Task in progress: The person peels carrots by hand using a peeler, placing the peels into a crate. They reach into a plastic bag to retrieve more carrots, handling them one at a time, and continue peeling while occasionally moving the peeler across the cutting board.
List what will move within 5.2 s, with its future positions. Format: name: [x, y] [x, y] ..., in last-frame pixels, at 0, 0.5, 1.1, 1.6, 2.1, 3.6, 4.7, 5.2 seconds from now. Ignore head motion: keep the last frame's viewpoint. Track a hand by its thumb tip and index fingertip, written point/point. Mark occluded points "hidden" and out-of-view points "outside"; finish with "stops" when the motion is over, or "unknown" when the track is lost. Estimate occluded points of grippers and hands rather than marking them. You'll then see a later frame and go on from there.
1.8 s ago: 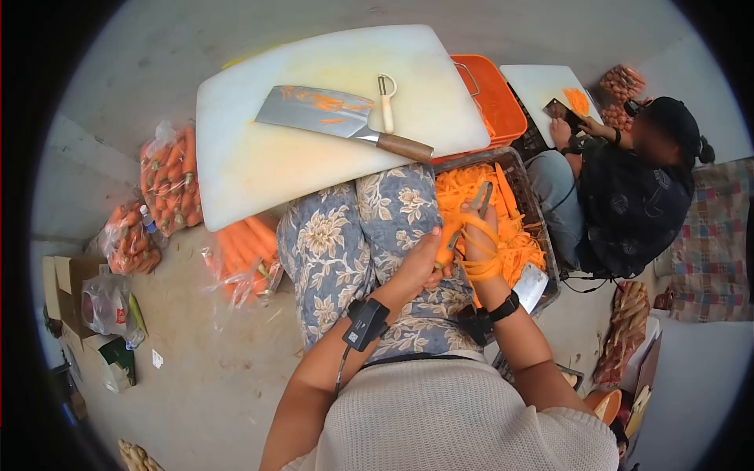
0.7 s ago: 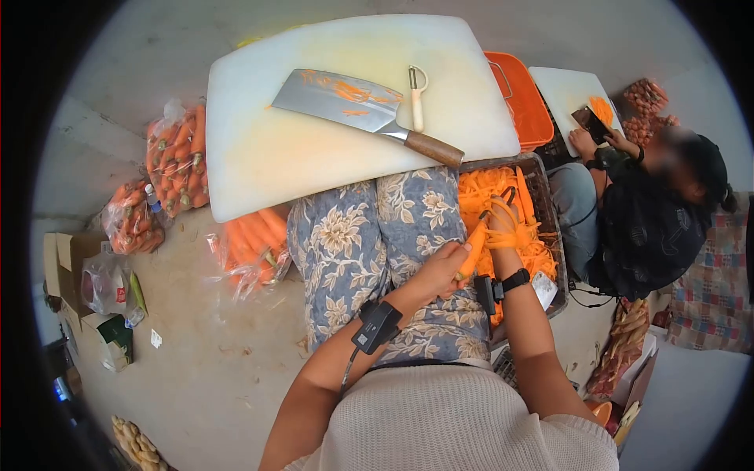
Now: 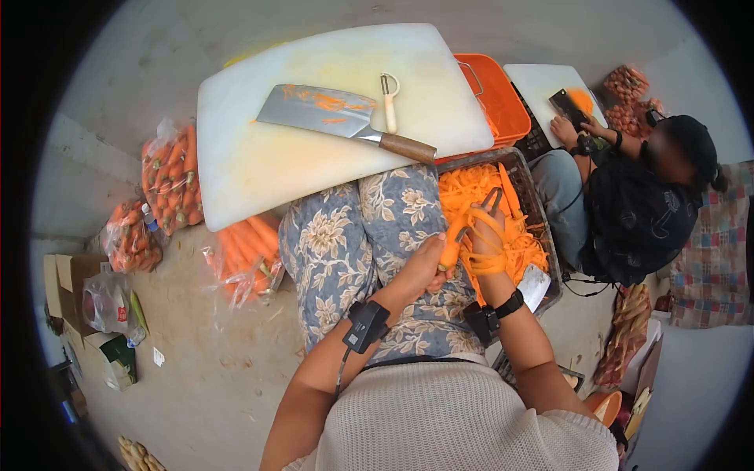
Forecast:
metal peeler: [481, 214] [471, 210] [481, 197] [504, 210] [458, 209] [460, 214] [492, 198] [463, 210]
tapered peeled carrot: [451, 246] [449, 252] [455, 243] [451, 235] [437, 251] [439, 258] [444, 235] [438, 255]
right hand: [472, 208]/[472, 209] [463, 203]/[470, 209] [480, 184]/[477, 201] [496, 202]/[494, 210] [447, 209]/[462, 202] [448, 214]/[462, 211] [489, 186]/[486, 197] [451, 210]/[465, 206]

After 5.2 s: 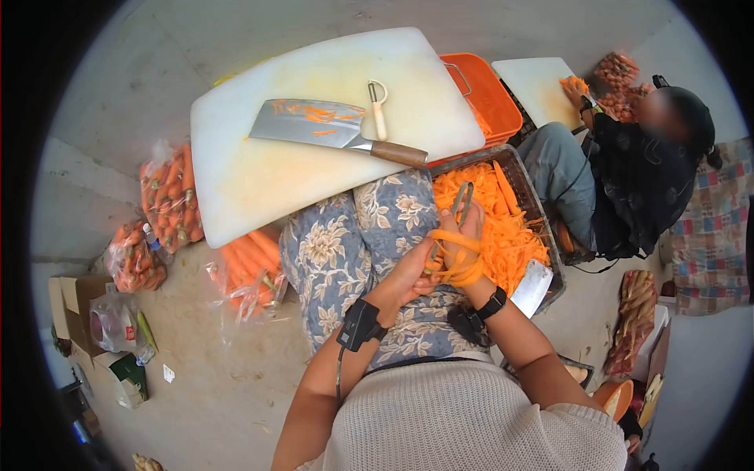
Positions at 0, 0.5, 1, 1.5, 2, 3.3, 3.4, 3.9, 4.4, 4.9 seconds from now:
metal peeler: [457, 212] [464, 198] [473, 190] [494, 217] [497, 228] [475, 223] [479, 232] [479, 205] [458, 211] [483, 215]
tapered peeled carrot: [435, 258] [438, 248] [443, 244] [460, 245] [456, 247] [451, 256] [449, 249] [446, 250] [442, 250] [443, 258]
left hand: [429, 232]/[446, 260] [431, 233]/[446, 260] [435, 235]/[446, 264] [452, 250]/[457, 264] [436, 234]/[439, 233] [464, 267]/[455, 247] [461, 259]/[451, 246] [463, 263]/[456, 244] [458, 264]/[454, 246] [457, 256]/[456, 246]
right hand: [445, 213]/[459, 208] [453, 194]/[463, 201] [464, 186]/[470, 196] [499, 196]/[487, 202] [503, 220]/[490, 224] [469, 213]/[462, 221] [479, 217]/[470, 225] [472, 201]/[475, 199] [454, 202]/[451, 205] [475, 211]/[472, 215]

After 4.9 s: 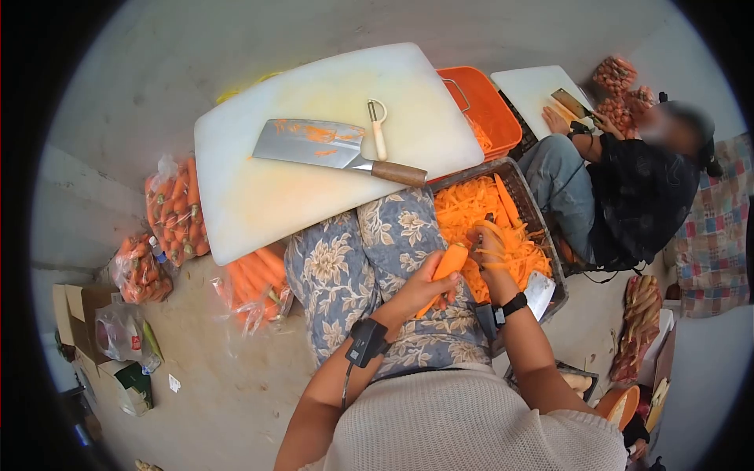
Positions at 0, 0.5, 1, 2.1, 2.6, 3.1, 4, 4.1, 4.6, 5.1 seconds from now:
metal peeler: [483, 230] [470, 218] [459, 223] [462, 215] [472, 221] [488, 231] [459, 225] [464, 223] [488, 235] [453, 223]
tapered peeled carrot: [443, 274] [442, 273] [442, 266] [442, 271] [457, 282] [447, 277] [443, 271] [451, 273] [441, 280] [437, 281]
left hand: [457, 272]/[456, 262] [461, 283]/[457, 257] [455, 282]/[452, 257] [459, 281]/[454, 268] [464, 299]/[465, 278] [456, 271]/[458, 261] [457, 284]/[455, 261] [460, 290]/[459, 263] [453, 266]/[457, 261] [459, 287]/[453, 272]
right hand: [475, 226]/[473, 230] [458, 218]/[463, 216] [454, 212]/[448, 216] [452, 213]/[461, 213] [459, 214]/[456, 222] [482, 219]/[478, 221] [448, 221]/[447, 225] [453, 219]/[451, 225] [480, 225]/[477, 229] [442, 222]/[447, 223]

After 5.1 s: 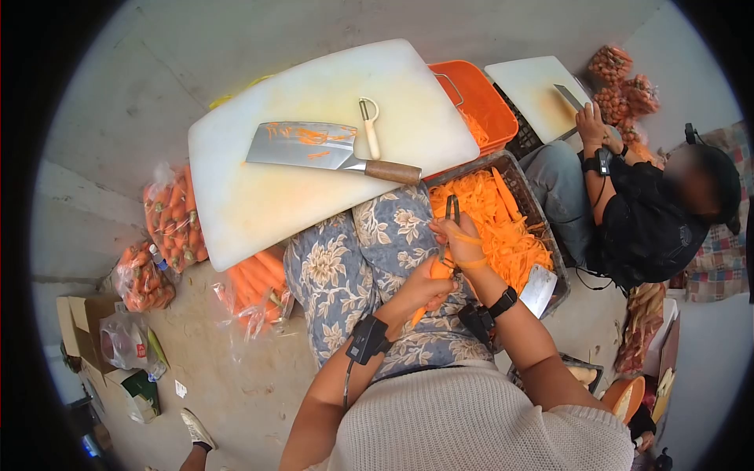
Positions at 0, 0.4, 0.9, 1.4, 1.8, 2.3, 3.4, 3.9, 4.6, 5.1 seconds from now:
metal peeler: [450, 220] [458, 221] [485, 232] [453, 229] [460, 223] [490, 238] [485, 248] [452, 269] [536, 264] [489, 270]
tapered peeled carrot: [435, 279] [443, 276] [447, 282] [442, 280] [449, 279] [440, 284] [445, 283] [434, 304] [507, 253] hidden
left hand: [457, 285]/[451, 270] [455, 293]/[458, 270] [462, 283]/[464, 262] [466, 288]/[459, 277] [463, 292]/[460, 276] [458, 297]/[454, 289] [461, 295]/[458, 282] [464, 292]/[462, 283] [445, 278]/[451, 270] [340, 273]/[349, 265]
right hand: [439, 220]/[444, 220] [452, 214]/[449, 218] [477, 227]/[474, 229] [442, 224]/[449, 229] [451, 219]/[453, 224] [483, 228]/[478, 230] [481, 234]/[470, 238] [452, 290]/[445, 270] [536, 257]/[526, 253] [487, 253]/[480, 260]

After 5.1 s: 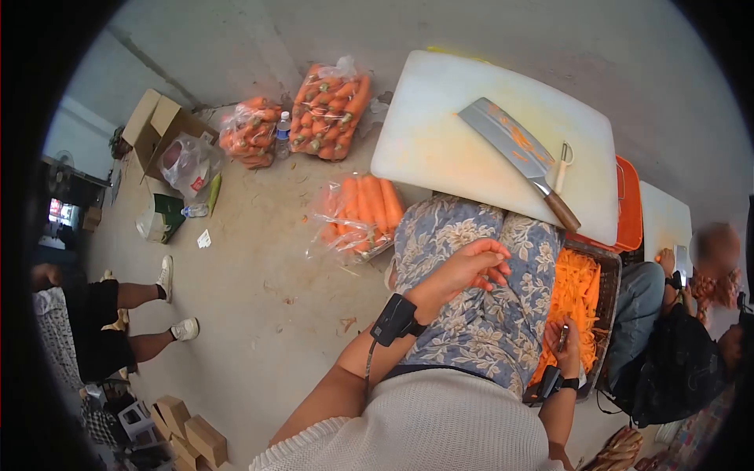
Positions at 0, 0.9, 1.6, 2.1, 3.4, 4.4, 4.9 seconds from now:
thick carrot with green stub: hidden hidden hidden hidden [359, 241] [376, 242] [552, 325]
left hand: [498, 254]/[504, 254] [349, 234]/[350, 228] [338, 212]/[339, 209] [352, 232]/[349, 233] [366, 254]/[359, 245] [348, 211]/[399, 208] [550, 352]/[568, 298]
right hand: [571, 321]/[561, 324] [555, 331]/[562, 327] [559, 342]/[559, 341] [558, 338]/[558, 340] [556, 339]/[556, 341] [545, 336]/[552, 335] [566, 344]/[574, 339]

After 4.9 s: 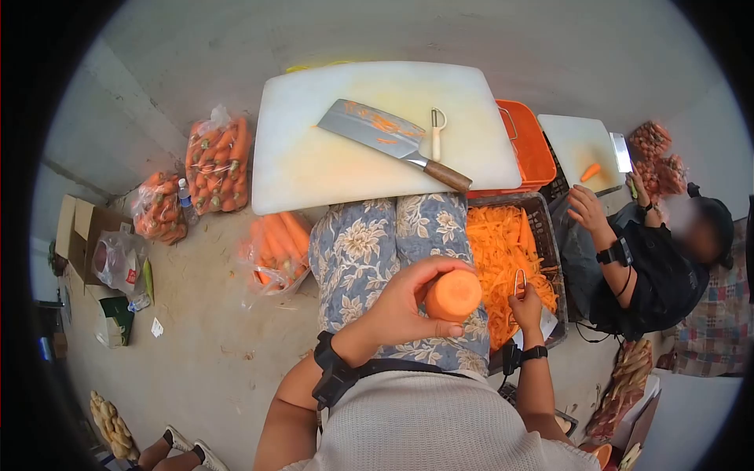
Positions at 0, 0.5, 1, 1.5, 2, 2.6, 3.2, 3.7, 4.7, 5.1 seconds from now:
metal peeler: [520, 286] [527, 271] [514, 262] [506, 246] [504, 235] [500, 239] [517, 250] [492, 244] [500, 231] [499, 235]
thick carrot with green stub: [452, 296] [476, 282] [477, 284] [483, 281] [481, 276] [483, 281] [477, 284] [470, 274] [477, 283] [477, 280]
left hand: [460, 324]/[462, 262] [481, 253]/[488, 257] [479, 255]/[488, 259] [480, 252]/[484, 253] [483, 251]/[486, 250] [487, 259]/[479, 256] [480, 259]/[486, 264] [465, 248]/[483, 255] [474, 254]/[483, 259] [474, 256]/[481, 261]
right hand: [513, 298]/[520, 289] [518, 280]/[524, 274] [508, 254]/[517, 247] [500, 242]/[501, 239] [500, 231]/[500, 238] [495, 232]/[492, 244] [519, 237]/[515, 243] [482, 245]/[491, 238] [496, 224]/[497, 236] [495, 226]/[494, 242]

